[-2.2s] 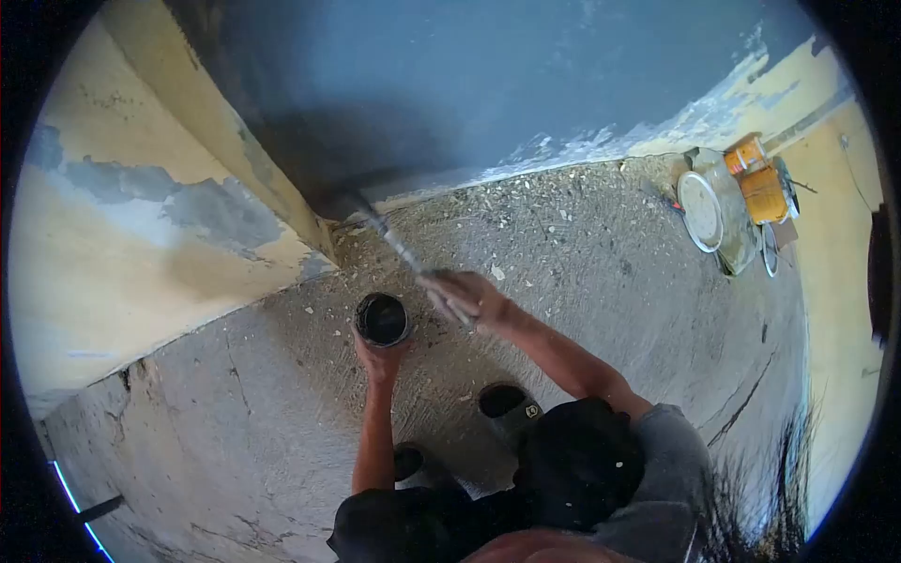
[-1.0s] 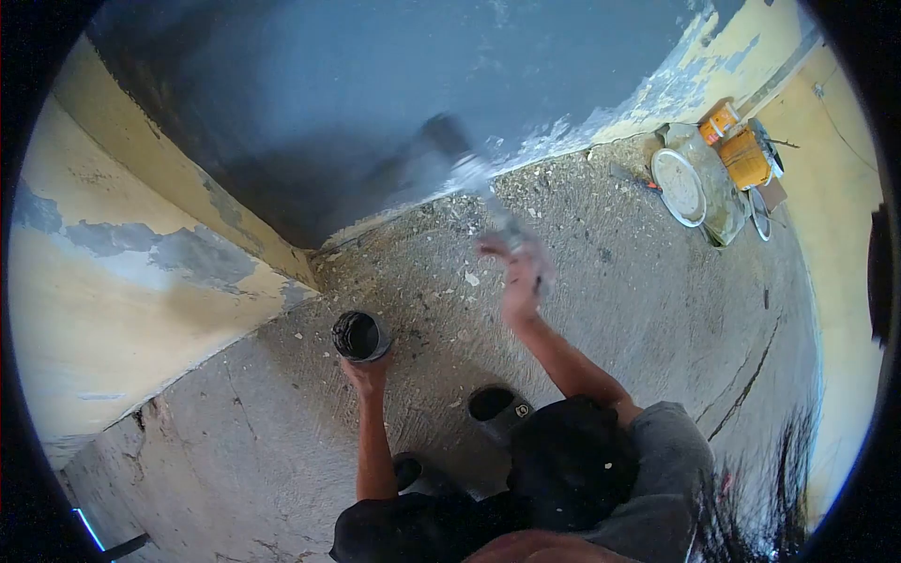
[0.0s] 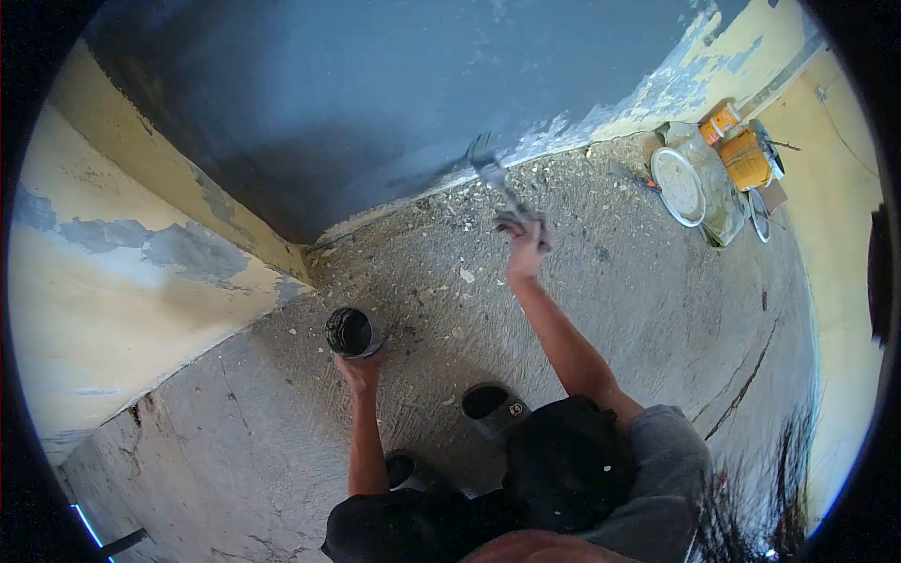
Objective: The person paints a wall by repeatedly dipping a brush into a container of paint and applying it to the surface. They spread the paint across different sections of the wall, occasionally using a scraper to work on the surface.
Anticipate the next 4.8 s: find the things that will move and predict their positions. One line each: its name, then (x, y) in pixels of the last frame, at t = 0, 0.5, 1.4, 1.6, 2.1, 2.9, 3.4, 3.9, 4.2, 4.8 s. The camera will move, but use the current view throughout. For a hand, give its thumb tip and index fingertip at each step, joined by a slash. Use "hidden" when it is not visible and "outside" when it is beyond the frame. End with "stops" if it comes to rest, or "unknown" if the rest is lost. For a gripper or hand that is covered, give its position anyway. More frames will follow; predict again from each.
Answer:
paint-stained flat paintbrush: (508, 193) (497, 210) (418, 355) (468, 331) (510, 310) (540, 186) (551, 205) (551, 193) (527, 171) (521, 168)
small round paint container: (355, 332) (373, 335) (413, 348) (407, 340) (412, 328) (397, 309) stops
left hand: (384, 341)/(355, 327) (389, 341)/(348, 323) (423, 362)/(383, 333) (422, 357)/(377, 328) (423, 347)/(380, 319) (422, 323)/(375, 303) stops
right hand: (532, 214)/(525, 206) (586, 216)/(564, 218) (424, 356)/(430, 351) (503, 308)/(500, 317) (571, 278)/(562, 292) (570, 187)/(563, 187) (589, 217)/(576, 215) (593, 207)/(579, 206) (560, 178)/(548, 180) (553, 178)/(544, 181)

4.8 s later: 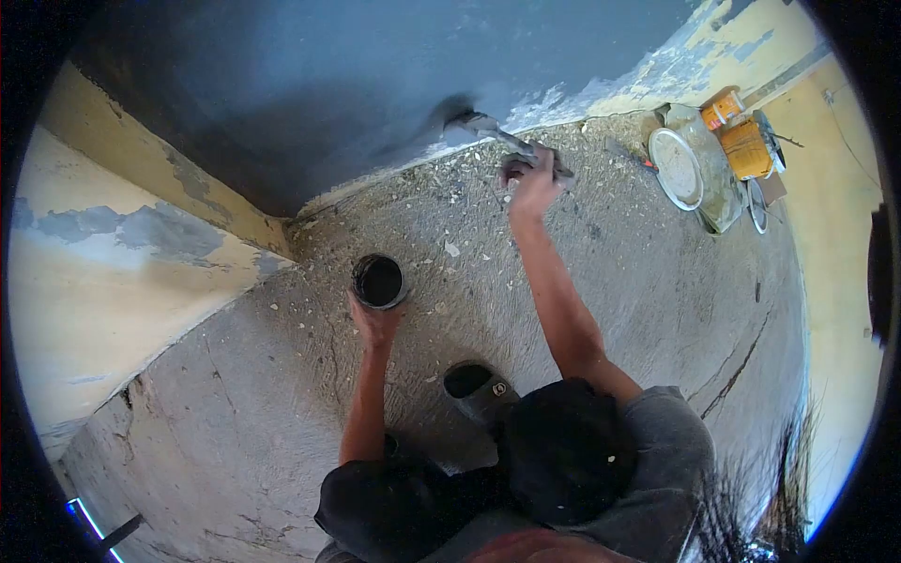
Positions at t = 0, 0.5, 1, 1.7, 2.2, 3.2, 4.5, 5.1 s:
paint-stained flat paintbrush: (510, 139) (488, 148) (478, 161) (465, 199) (538, 181) (557, 152) (514, 127) (678, 201)
small round paint container: (377, 281) (379, 283) (380, 284) (381, 285) (379, 283) (374, 288) (370, 277) (452, 238)
left hand: (408, 297)/(364, 276) (408, 298)/(365, 276) (409, 297)/(364, 276) (410, 299)/(365, 275) (407, 300)/(366, 277) (404, 300)/(369, 279) (396, 300)/(368, 274) (454, 263)/(436, 217)
right hand: (542, 151)/(533, 153) (516, 168)/(511, 166) (519, 183)/(507, 180) (498, 210)/(487, 211) (567, 199)/(560, 197) (582, 159)/(570, 160) (545, 165)/(528, 132) (740, 212)/(713, 209)

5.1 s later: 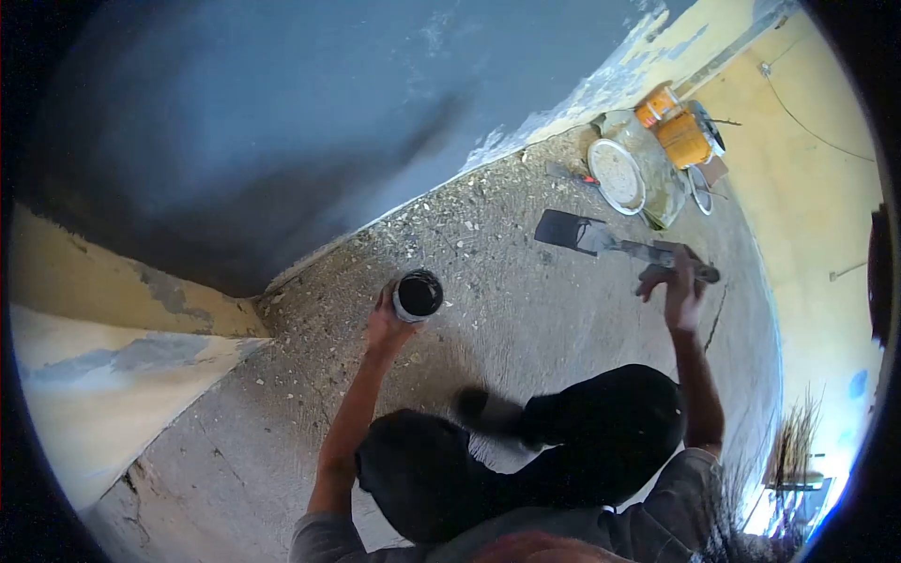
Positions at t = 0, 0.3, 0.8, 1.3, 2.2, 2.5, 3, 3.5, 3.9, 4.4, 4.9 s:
paint-stained flat paintbrush: (622, 246) (584, 249) (509, 249) (552, 216) (552, 178) (528, 160) (529, 191) (521, 163) (541, 186) (518, 174) (545, 183)
small round paint container: (417, 296) (460, 278) (450, 283) (472, 271) (475, 254) (467, 272) (465, 276) (466, 273) (464, 277) (466, 281) (465, 285)
left hand: (422, 318)/(398, 279) (465, 304)/(442, 260) (466, 301)/(449, 263) (477, 284)/(459, 251) (476, 281)/(453, 243) (477, 288)/(457, 248) (474, 291)/(452, 254) (477, 288)/(455, 252) (475, 294)/(452, 255) (490, 304)/(442, 272) (493, 312)/(443, 279)
right hand: (681, 250)/(655, 247) (641, 239)/(618, 248) (510, 256)/(506, 254) (569, 196)/(562, 210) (588, 185)/(580, 188) (559, 167)/(550, 168) (560, 205)/(555, 185) (551, 183)/(534, 169) (573, 216)/(561, 194) (551, 194)/(531, 182) (582, 215)/(565, 193)

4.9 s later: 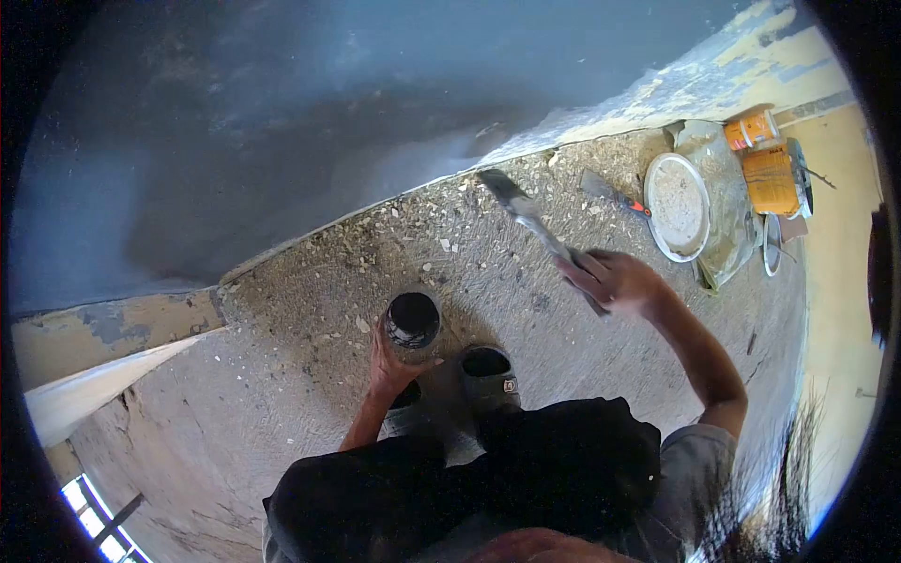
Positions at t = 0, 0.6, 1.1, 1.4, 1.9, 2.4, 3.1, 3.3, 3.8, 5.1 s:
paint-stained flat paintbrush: (539, 229) (590, 226) (578, 193) (525, 214) (570, 189) (586, 196) (624, 171) (562, 209) (614, 202) (570, 220)
left hand: (439, 363)/(386, 314) (436, 364)/(382, 317) (436, 366)/(380, 317) (433, 366)/(380, 322) (434, 366)/(381, 321) (434, 368)/(377, 322) (435, 365)/(383, 321) (430, 364)/(381, 322) (436, 366)/(391, 324) (435, 335)/(403, 283)
right hand: (584, 288)/(560, 257) (609, 272)/(606, 249) (633, 273)/(612, 238) (557, 247)/(542, 232) (609, 242)/(594, 219) (622, 252)/(607, 230) (654, 244)/(639, 220) (592, 245)/(581, 234) (646, 270)/(632, 253) (599, 253)/(588, 240)

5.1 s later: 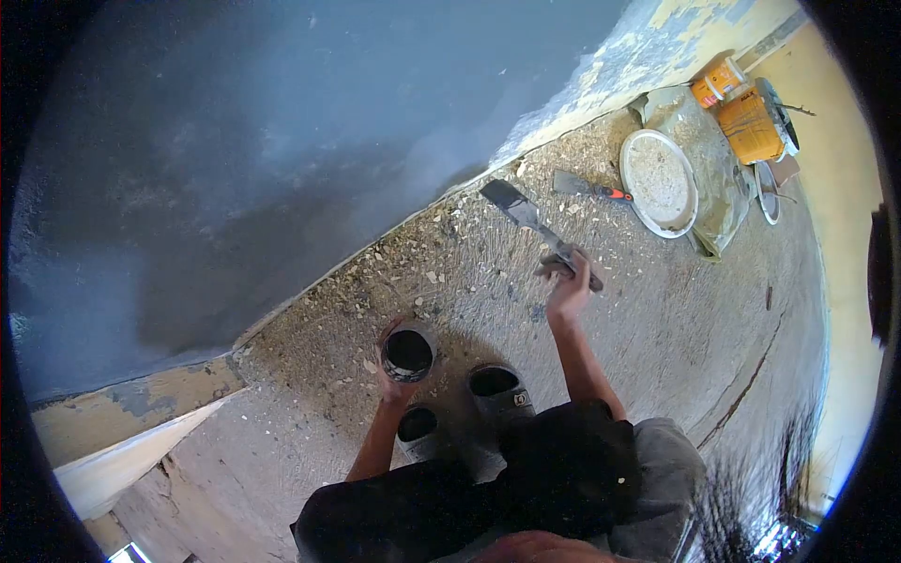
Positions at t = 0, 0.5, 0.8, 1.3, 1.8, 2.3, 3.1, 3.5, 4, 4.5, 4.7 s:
paint-stained flat paintbrush: (541, 228) (561, 213) (576, 181) (594, 172) (501, 364) (436, 353) (541, 324) (551, 288) (472, 173) (439, 220) (483, 192)
small round paint container: (410, 352) (408, 352) (407, 351) (409, 353) (424, 341) (427, 342) (439, 338) (420, 333) (413, 340) stops
right hand: (577, 254)/(563, 244) (604, 242)/(588, 236) (626, 222)/(612, 221) (658, 225)/(639, 217) (571, 353)/(562, 351) (442, 356)/(440, 354) (608, 296)/(594, 306) (626, 284)/(610, 287) (598, 227)/(565, 220) (520, 235)/(501, 230) (603, 267)/(577, 254)

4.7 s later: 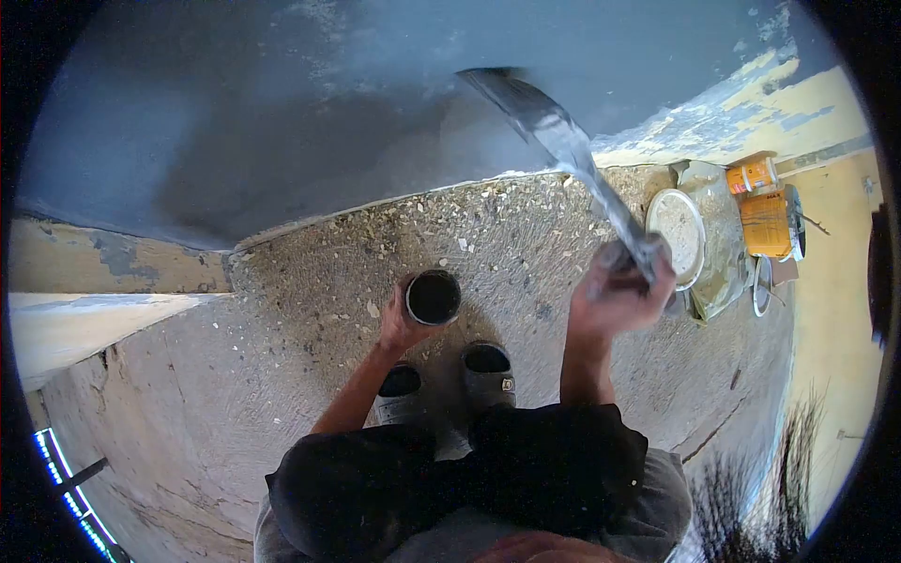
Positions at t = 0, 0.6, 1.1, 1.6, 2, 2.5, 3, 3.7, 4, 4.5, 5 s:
paint-stained flat paintbrush: (584, 169) (549, 188) (581, 145) (653, 149) (620, 329) (675, 351) (637, 278) (651, 305) (651, 248) (666, 204) (648, 192)
small round paint container: (432, 297) (429, 303) (431, 304) (435, 297) (511, 293) (583, 322) (556, 257) (562, 256) (519, 239) (445, 291) (446, 292)
left hand: (446, 323)/(419, 277) (448, 325)/(418, 280) (451, 326)/(417, 278) (453, 321)/(420, 278) (509, 316)/(504, 264) (575, 339)/(589, 295) (558, 281)/(547, 236) (556, 279)/(556, 230) (530, 265)/(512, 216) (464, 312)/(441, 268) (462, 317)/(440, 277)
right hand: (657, 256)/(639, 241) (632, 268)/(611, 247) (695, 254)/(676, 230) (755, 297)/(734, 268) (670, 343)/(653, 348) (691, 358)/(678, 363) (675, 292)/(661, 294) (702, 324)/(692, 328) (691, 282)/(682, 278) (694, 264)/(684, 255) (674, 239)/(667, 230)

